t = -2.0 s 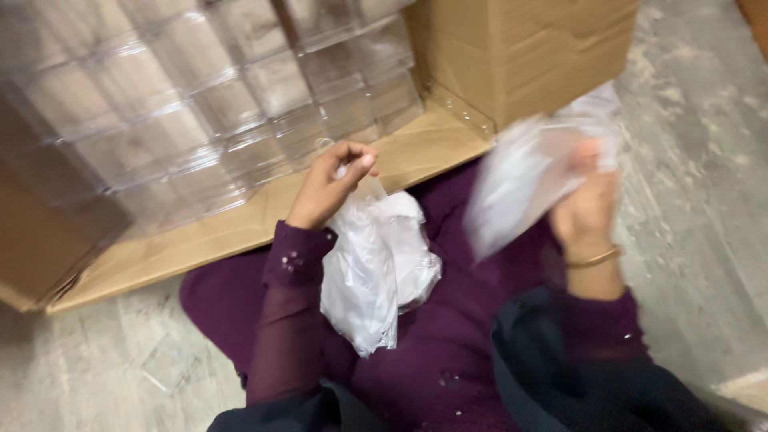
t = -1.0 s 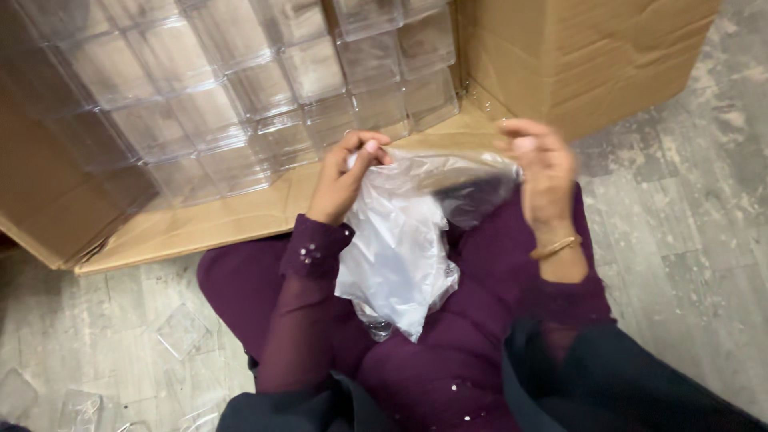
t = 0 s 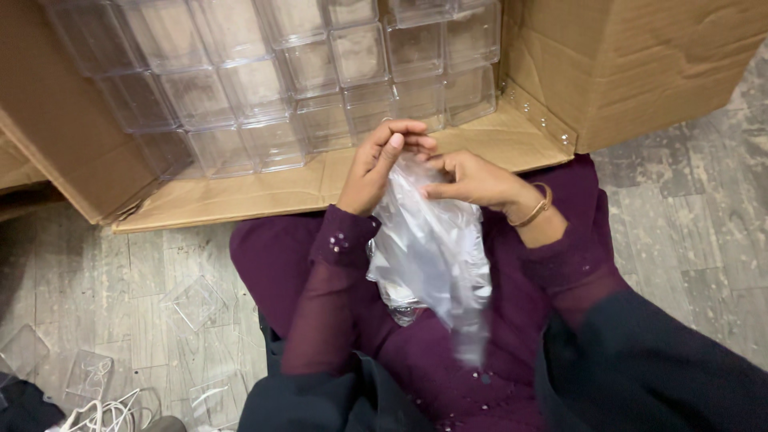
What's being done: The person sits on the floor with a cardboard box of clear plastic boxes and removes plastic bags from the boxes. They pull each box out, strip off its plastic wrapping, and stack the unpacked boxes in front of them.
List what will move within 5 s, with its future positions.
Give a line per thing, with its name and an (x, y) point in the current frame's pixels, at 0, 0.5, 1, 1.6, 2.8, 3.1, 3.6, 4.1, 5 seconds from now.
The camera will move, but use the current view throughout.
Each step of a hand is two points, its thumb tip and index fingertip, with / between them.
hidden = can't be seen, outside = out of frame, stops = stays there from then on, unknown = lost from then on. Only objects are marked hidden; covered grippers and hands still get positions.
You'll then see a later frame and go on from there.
bunch of clear plastic bags: (414, 240) (416, 246) (400, 252) (309, 235) (334, 243) (327, 238) (358, 241) (365, 240) (337, 268)
clear plastic box: hidden (324, 126) (324, 126) (297, 136) (459, 190) (649, 199) hidden hidden hidden
clear plastic bag: (444, 264) (504, 175) (439, 107) (303, 90) (451, 179) (649, 196) hidden hidden hidden
clear plastic bag: hidden hidden hidden hidden hidden hidden hidden (378, 215) (338, 227)
left hand: (397, 135)/(415, 123) (387, 154)/(384, 143) (355, 160)/(367, 154) (272, 147)/(265, 138) (326, 124)/(321, 121) (303, 142)/(288, 123) (332, 145)/(348, 134) (319, 151)/(341, 135) (274, 172)/(278, 181)
right hand: (420, 193)/(414, 175) (447, 158)/(440, 147) (408, 154)/(408, 127) (329, 114)/(325, 109) (473, 147)/(459, 150) (708, 197)/(697, 197) (633, 132)/(629, 123) (397, 157)/(390, 147) (363, 140)/(364, 151)

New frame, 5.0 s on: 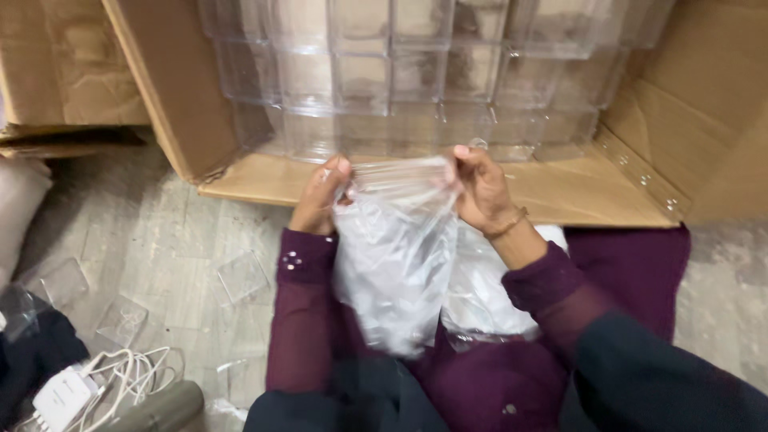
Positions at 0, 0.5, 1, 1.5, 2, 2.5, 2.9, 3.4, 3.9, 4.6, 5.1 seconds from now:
bunch of clear plastic bags: (386, 274) (354, 220) (362, 252) (384, 270) (407, 273) (395, 278) (402, 278) (378, 276) (314, 259) (289, 247) (322, 282)
clear plastic box: (310, 136) (321, 141) (385, 152) (426, 183) (605, 218) (694, 259) hidden hidden hidden hidden hidden
clear plastic bag: (398, 234) (346, 154) (426, 110) (467, 139) (580, 214) (685, 257) hidden hidden hidden hidden hidden
clear plastic box: hidden hidden hidden hidden hidden hidden hidden (314, 132) (314, 132) (299, 141) (314, 193)
clear plastic bag: hidden hidden hidden hidden hidden hidden hidden (383, 257) (331, 237) (313, 172) (344, 228)
left hand: (348, 165)/(348, 175) (303, 142)/(296, 141) (341, 144)/(349, 137) (366, 166)/(378, 149) (426, 157)/(426, 153) (413, 182)/(412, 165) (405, 170)/(414, 172) (353, 178)/(361, 170) (272, 172)/(280, 180) (263, 129)/(260, 139) (270, 187)/(272, 192)
right hand: (447, 154)/(444, 165) (347, 139)/(353, 125) (413, 144)/(416, 139) (433, 165)/(408, 152) (596, 197)/(567, 183) (739, 273)/(733, 278) (758, 237)/(767, 228) (374, 184)/(370, 180) (363, 145)/(362, 154) (335, 140)/(324, 128) (350, 171)/(343, 174)

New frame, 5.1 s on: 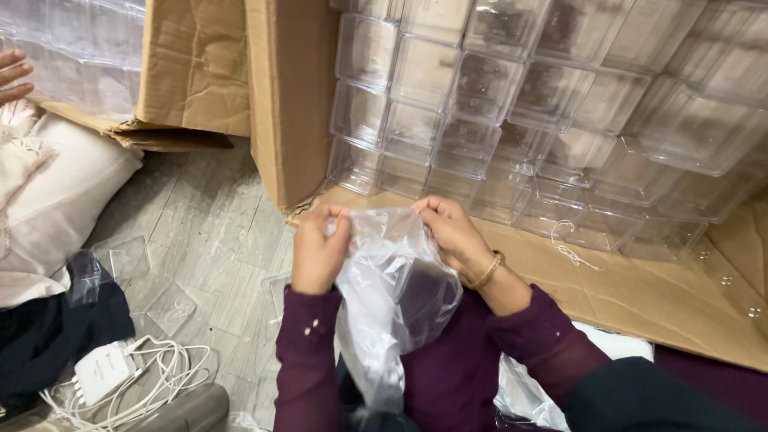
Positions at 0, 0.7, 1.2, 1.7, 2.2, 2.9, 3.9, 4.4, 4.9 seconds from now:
bunch of clear plastic bags: (372, 324) (385, 324) (396, 286) (404, 284) (435, 281) (417, 288) (428, 301) (406, 299) (322, 243)
clear plastic box: (386, 234) (455, 314) (592, 381) outside outside hidden hidden hidden hidden
clear plastic bag: (402, 270) (454, 296) (581, 364) (689, 421) outside hidden hidden hidden hidden
clear plastic box: hidden hidden hidden hidden hidden hidden (347, 161) (347, 161) (376, 151)
clear plastic bag: hidden hidden hidden hidden hidden hidden (433, 278) (411, 274) (386, 198)
left hand: (344, 216)/(343, 220) (384, 203)/(384, 194) (365, 185)/(386, 189) (371, 189)/(390, 199) (432, 178)/(445, 194) (432, 187)/(438, 208) (417, 207)/(419, 199) (370, 194)/(379, 207) (344, 138)/(339, 133)
right hand: (419, 213)/(411, 214) (480, 239)/(447, 245) (714, 278)/(681, 260) outside/(747, 311) outside outside (446, 221)/(444, 213) (425, 197)/(419, 203) (392, 141)/(391, 138)

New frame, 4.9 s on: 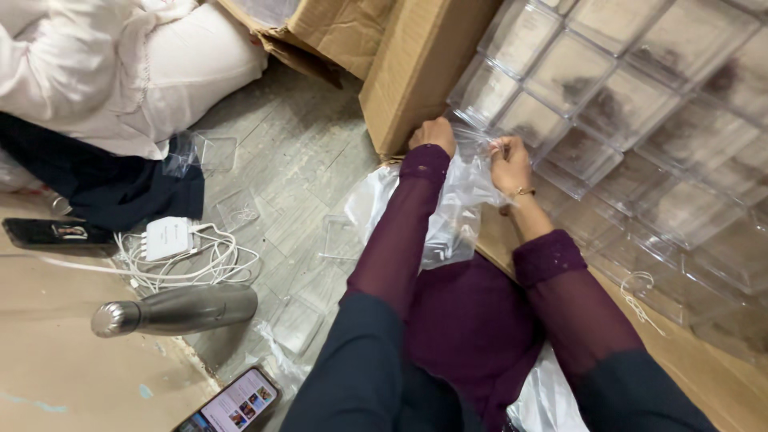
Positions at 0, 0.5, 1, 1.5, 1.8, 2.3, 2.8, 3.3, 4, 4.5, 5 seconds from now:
bunch of clear plastic bags: (384, 210) (441, 292) (428, 325) (462, 299) (478, 264) (505, 249) (482, 292) (525, 241) (476, 304) (504, 261) (507, 233)
clear plastic box: (470, 144) (499, 218) (490, 312) outside hidden hidden hidden hidden hidden hidden hidden
clear plastic bag: (462, 192) (550, 247) (493, 286) outside hidden hidden hidden hidden hidden hidden hidden
clear plastic box: hidden hidden hidden hidden hidden hidden (578, 228) (581, 248) (586, 285) stops
clear plastic box: hidden hidden hidden hidden hidden hidden outside (639, 282) (645, 324) stops
clear plastic box: hidden hidden hidden hidden hidden hidden hidden (604, 159) (620, 245) (610, 268) (610, 268)
clear plastic box: hidden hidden hidden hidden hidden hidden hidden hidden (757, 179) (727, 188) (651, 296)
clear plastic box: hidden hidden hidden hidden hidden hidden hidden hidden hidden (549, 151) (565, 157)
left hand: (446, 121)/(442, 115) (461, 188)/(468, 192) (507, 182)/(498, 179) (500, 195)/(498, 190) (496, 167)/(497, 167) (519, 157)/(516, 166) (524, 215)/(508, 194) (529, 152)/(522, 157) (521, 246)/(519, 213) (518, 184)/(517, 187) (513, 173)/(512, 160)
right hand: (493, 140)/(492, 137) (532, 225)/(534, 208) (530, 243)/(498, 233) outside outside outside (704, 227)/outside (611, 278)/(639, 261) (644, 308)/(674, 273) (714, 202)/outside (642, 317)/(657, 301)

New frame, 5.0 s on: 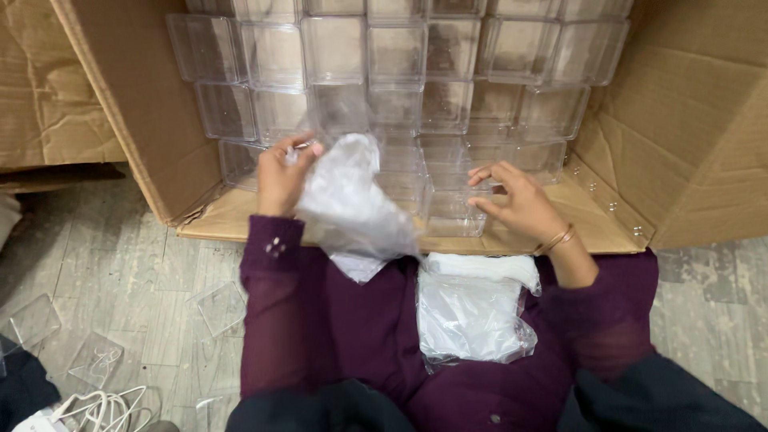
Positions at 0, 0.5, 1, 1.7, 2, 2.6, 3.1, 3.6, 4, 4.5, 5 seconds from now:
bunch of clear plastic bags: (354, 204) (382, 265) (379, 256) (384, 279) (402, 295) (423, 299) (419, 273) (413, 300) (410, 313) (437, 277) (448, 283)
clear plastic box: (340, 120) (399, 169) (399, 159) (401, 176) (401, 176) (401, 176) (401, 171) (445, 235) (467, 318) (674, 293) hidden
clear plastic box: (454, 50) (448, 49) (445, 115) (458, 170) (452, 159) stops
clear plastic bag: hidden hidden hidden hidden (418, 272) (431, 281) (439, 234) (461, 249) (459, 278) (670, 286) hidden
left hand: (321, 155)/(316, 145) (381, 222)/(365, 184) (376, 214)/(366, 177) (377, 183)/(373, 177) (399, 179)/(404, 184) (392, 201)/(407, 214) (403, 189)/(389, 194) (403, 221)/(403, 212) (463, 177)/(451, 176) (439, 187)/(440, 184) (455, 200)/(464, 189)
right hand: (470, 202)/(473, 184) (411, 64)/(433, 3) (470, 145)/(487, 88) (464, 187)/(474, 154) (426, 212)/(427, 196) (467, 211)/(461, 226) (478, 184)/(481, 174) (478, 218)/(472, 211) (490, 242)/(458, 243) (751, 313)/(738, 309) (673, 236)/(669, 230)

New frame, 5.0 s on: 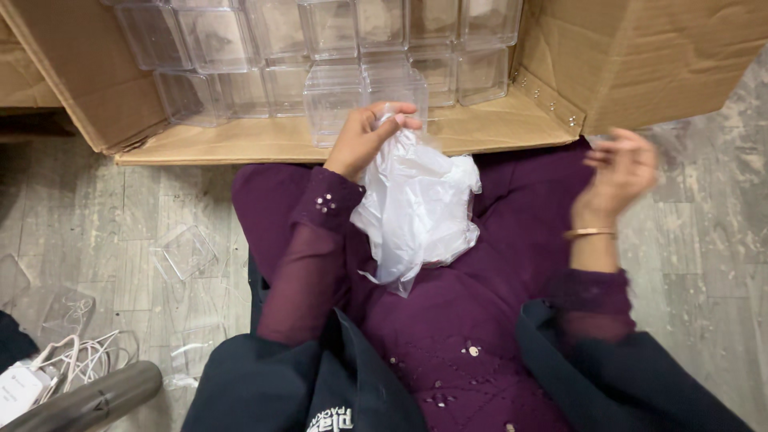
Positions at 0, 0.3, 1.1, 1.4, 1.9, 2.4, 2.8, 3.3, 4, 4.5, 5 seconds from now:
bunch of clear plastic bags: (406, 206) (416, 207) (415, 210) (400, 189) (410, 196) (402, 231) (387, 191) (349, 162) (378, 211) (361, 215) (348, 176)
clear plastic box: (391, 72) (391, 72) (391, 72) (391, 72) (404, 89) (425, 149) (429, 166) (661, 154) hidden hidden hidden
clear plastic bag: hidden (422, 191) (425, 183) (413, 133) (411, 134) (428, 176) (428, 154) (659, 152) hidden hidden hidden
clear plastic bag: hidden hidden hidden hidden hidden hidden hidden hidden (393, 180) (375, 178) (353, 132)
left hand: (403, 119)/(414, 110) (409, 117)/(421, 112) (390, 123)/(390, 138) (383, 92)/(365, 86) (372, 98)/(373, 76) (387, 130)/(387, 130) (386, 87)/(377, 72) (323, 101)/(323, 87) (350, 121)/(366, 96) (325, 119)/(331, 127) (309, 95)/(302, 89)
right hand: (621, 137)/(618, 132) (435, 138)/(433, 130) (502, 125)/(486, 152) (452, 74)/(449, 48) (443, 86)/(432, 68) (458, 130)/(454, 127) (513, 140)/(483, 119) (713, 167)/(695, 162) (381, 123)/(372, 111) (404, 124)/(400, 137) (383, 87)/(372, 76)

